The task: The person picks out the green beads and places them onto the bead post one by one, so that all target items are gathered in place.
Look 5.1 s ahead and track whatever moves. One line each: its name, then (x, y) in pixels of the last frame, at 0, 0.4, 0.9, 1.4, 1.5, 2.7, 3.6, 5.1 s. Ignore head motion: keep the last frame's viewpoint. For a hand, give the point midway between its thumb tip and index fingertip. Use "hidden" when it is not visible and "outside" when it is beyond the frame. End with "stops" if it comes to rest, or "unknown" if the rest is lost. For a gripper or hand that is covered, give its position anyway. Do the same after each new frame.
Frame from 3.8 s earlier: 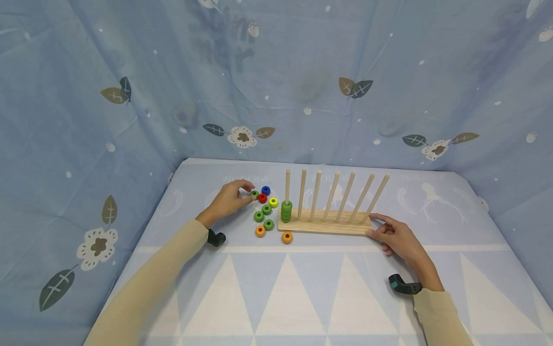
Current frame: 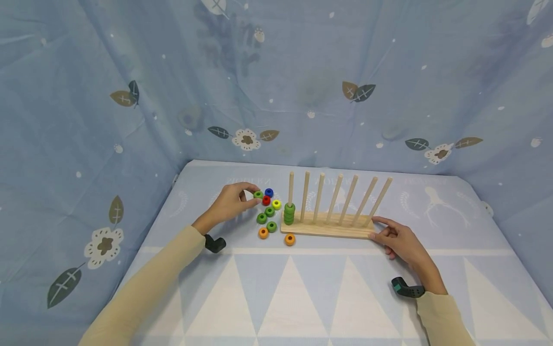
green wooden bead: (258, 195) (260, 193) (263, 192) (265, 189) (266, 188) (275, 184) (280, 176) (290, 172)
left hand: (257, 197) (259, 195) (262, 193) (264, 190) (265, 190) (274, 186) (280, 179) (289, 175)

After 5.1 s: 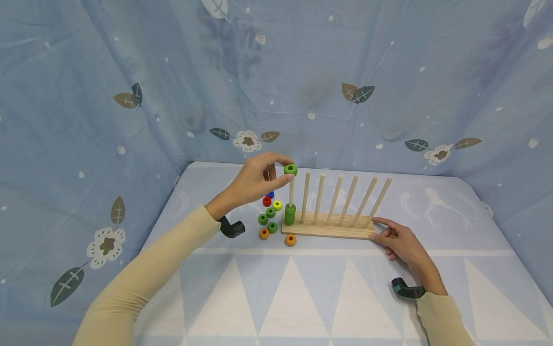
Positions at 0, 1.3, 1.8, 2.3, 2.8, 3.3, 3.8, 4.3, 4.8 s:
green wooden bead: (290, 170) (291, 203) stops
left hand: (290, 172) (287, 178) (282, 183) (278, 188) (273, 194) (269, 201) (266, 205) (265, 209) (264, 215)

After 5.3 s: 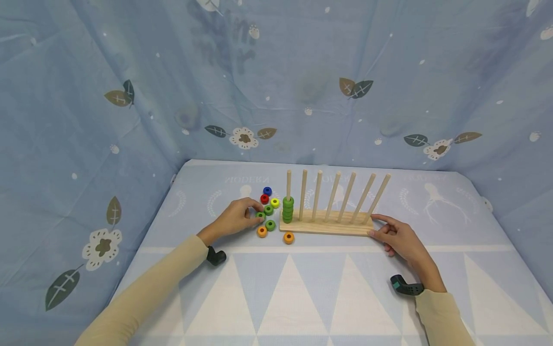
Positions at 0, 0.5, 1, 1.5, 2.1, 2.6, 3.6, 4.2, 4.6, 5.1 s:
green wooden bead: (261, 216) (260, 216) (261, 217) (261, 215) (263, 210) (263, 205) (263, 192) (264, 187) (266, 183) (268, 179)
left hand: (262, 217) (261, 219) (260, 219) (261, 217) (261, 211) (261, 206) (262, 194) (263, 188) (264, 185) (267, 181)

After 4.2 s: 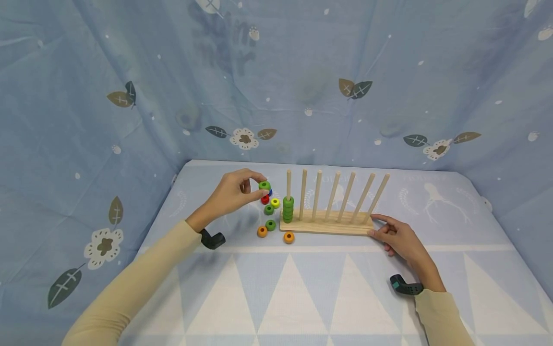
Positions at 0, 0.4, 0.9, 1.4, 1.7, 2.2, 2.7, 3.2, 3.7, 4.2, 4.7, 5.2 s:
green wooden bead: (264, 186) (266, 183) (268, 179) (271, 175) (273, 173) (275, 170) (279, 167) (282, 168) (287, 168) (289, 170) (288, 196) (288, 196)
left hand: (263, 188) (265, 185) (267, 181) (270, 178) (272, 175) (274, 172) (278, 170) (281, 170) (285, 170) (289, 173) (282, 175) (272, 182)

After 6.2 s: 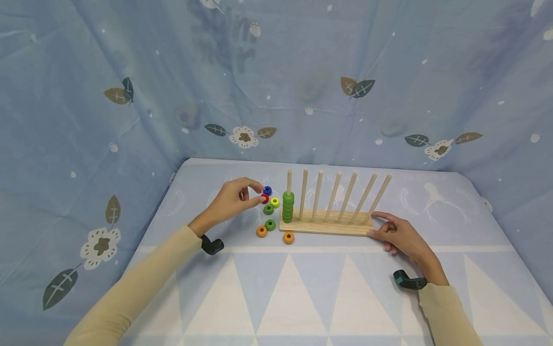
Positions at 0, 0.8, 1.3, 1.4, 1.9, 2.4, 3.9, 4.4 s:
left hand: (260, 196) (261, 206) (262, 206) stops

